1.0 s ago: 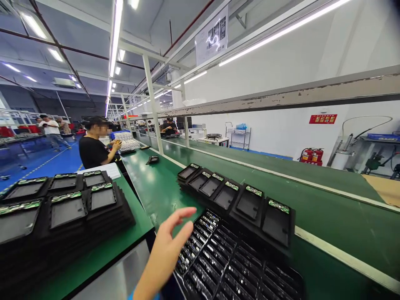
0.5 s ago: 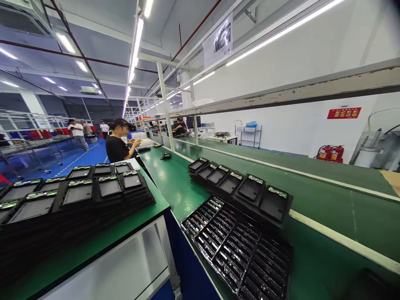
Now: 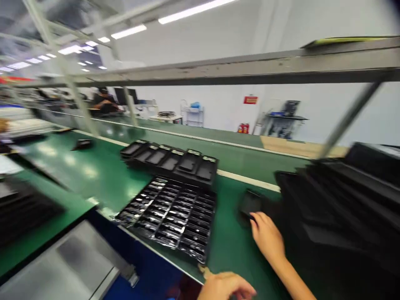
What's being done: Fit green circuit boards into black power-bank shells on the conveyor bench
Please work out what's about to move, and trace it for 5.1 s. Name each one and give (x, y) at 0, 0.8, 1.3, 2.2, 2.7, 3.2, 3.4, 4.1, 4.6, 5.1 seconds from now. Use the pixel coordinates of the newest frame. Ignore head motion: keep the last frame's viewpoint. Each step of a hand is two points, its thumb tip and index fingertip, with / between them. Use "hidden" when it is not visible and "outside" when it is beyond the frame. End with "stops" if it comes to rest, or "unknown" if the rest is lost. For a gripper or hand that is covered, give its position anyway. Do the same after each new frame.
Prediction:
black power-bank shell: (251, 204) (255, 212) (252, 233) (233, 241) (233, 233) (233, 233) (233, 233) (233, 233) (233, 233) (239, 239)
green circuit board: hidden hidden hidden hidden hidden (141, 195) (155, 200) (225, 251) (247, 246) (258, 232)
dark gray foam sheet: hidden (270, 213) (264, 236) (237, 246) (239, 241) stops
left hand: outside/(252, 297) (249, 214)/(243, 209) (247, 250)/(246, 251) (169, 242)/(174, 242) (139, 215)/(130, 202) (135, 215)/(124, 203) (141, 218)/(140, 206) (203, 251)/(217, 245) (233, 241)/(231, 221) (236, 227)/(232, 218)
right hand: (253, 219)/(249, 215) (256, 233)/(257, 229) (259, 263)/(257, 258) (232, 278)/(233, 263) (150, 207)/(152, 205) (138, 195)/(142, 196) (153, 199)/(155, 202) (232, 262)/(230, 238) (255, 254)/(253, 250) (267, 240)/(261, 237)

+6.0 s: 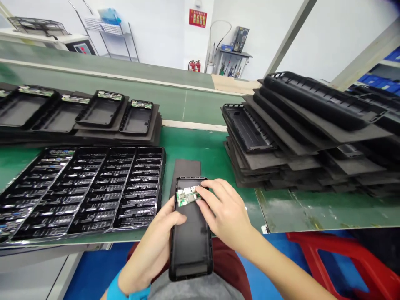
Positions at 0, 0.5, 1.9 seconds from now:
black power-bank shell: (191, 229) (187, 253) (179, 280)
green circuit board: (188, 196) (183, 208) (169, 211)
left hand: (188, 215)/(191, 194) (179, 242)/(180, 216) (163, 279)/(180, 212)
right hand: (199, 199)/(195, 189) (192, 211)/(188, 211) (183, 218)/(172, 220)

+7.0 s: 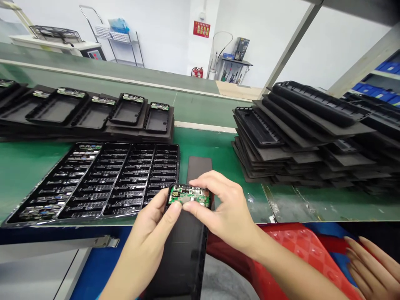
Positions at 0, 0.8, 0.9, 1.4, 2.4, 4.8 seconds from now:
black power-bank shell: (182, 246) (186, 247) (186, 247) (187, 247) (193, 246) (216, 245)
green circuit board: (189, 197) (187, 199) (187, 200) (188, 199) (193, 200) (211, 197)
left hand: (186, 200)/(187, 184) (183, 206)/(184, 193) (182, 205)/(184, 193) (183, 202)/(185, 190) (187, 203)/(188, 196) (206, 209)/(201, 196)
right hand: (186, 202)/(187, 187) (199, 199)/(197, 192) (199, 199)/(197, 192) (199, 201)/(197, 189) (202, 199)/(202, 202) (221, 196)/(220, 197)

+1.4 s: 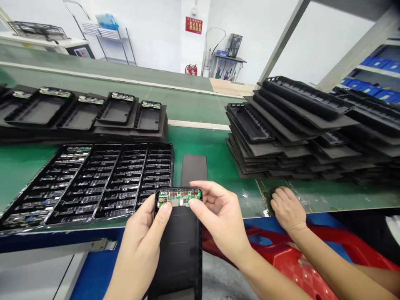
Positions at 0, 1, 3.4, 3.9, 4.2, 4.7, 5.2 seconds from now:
black power-bank shell: (178, 246) (184, 245) (207, 242) (213, 243) (211, 247) (211, 250) (209, 250)
green circuit board: (179, 197) (184, 198) (201, 195) (210, 193) (208, 196) (208, 201) (207, 200)
left hand: (174, 202)/(177, 189) (178, 202)/(180, 195) (197, 207)/(193, 195) (196, 204)/(196, 186) (191, 205)/(192, 185) (189, 209)/(194, 193) (189, 209)/(191, 194)
right hand: (190, 200)/(188, 188) (192, 197)/(194, 200) (212, 193)/(212, 195) (217, 190)/(212, 187) (214, 194)/(210, 191) (214, 199)/(210, 196) (212, 197)/(207, 194)

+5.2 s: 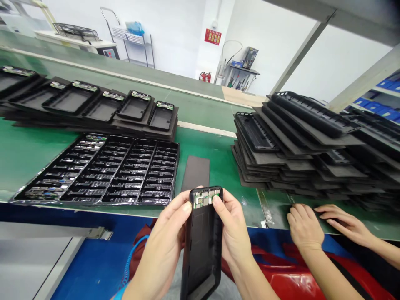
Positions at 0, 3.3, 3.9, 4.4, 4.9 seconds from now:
black power-bank shell: (203, 243) (6, 143) (17, 147) (35, 175) (117, 192)
green circuit board: (206, 198) (25, 123) (25, 132) (58, 131) (131, 156)
dark gray foam sheet: (197, 174) (197, 174) (187, 179) (116, 187) (108, 198)
left hand: (189, 201)/(193, 190) (101, 185)/(101, 175) (29, 155)/(18, 151) (63, 196)/(35, 167) (142, 214)/(112, 176)
right hand: (211, 195)/(207, 192) (192, 200)/(194, 183) (195, 183)/(203, 180) (150, 185)/(163, 171) (129, 200)/(143, 180)

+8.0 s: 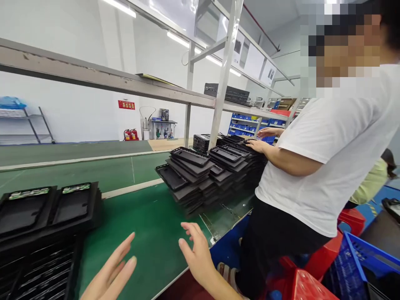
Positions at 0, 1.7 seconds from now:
left hand: (125, 260)/(129, 234) (187, 153)/(184, 153)
right hand: (184, 240)/(180, 225) (196, 150)/(193, 159)

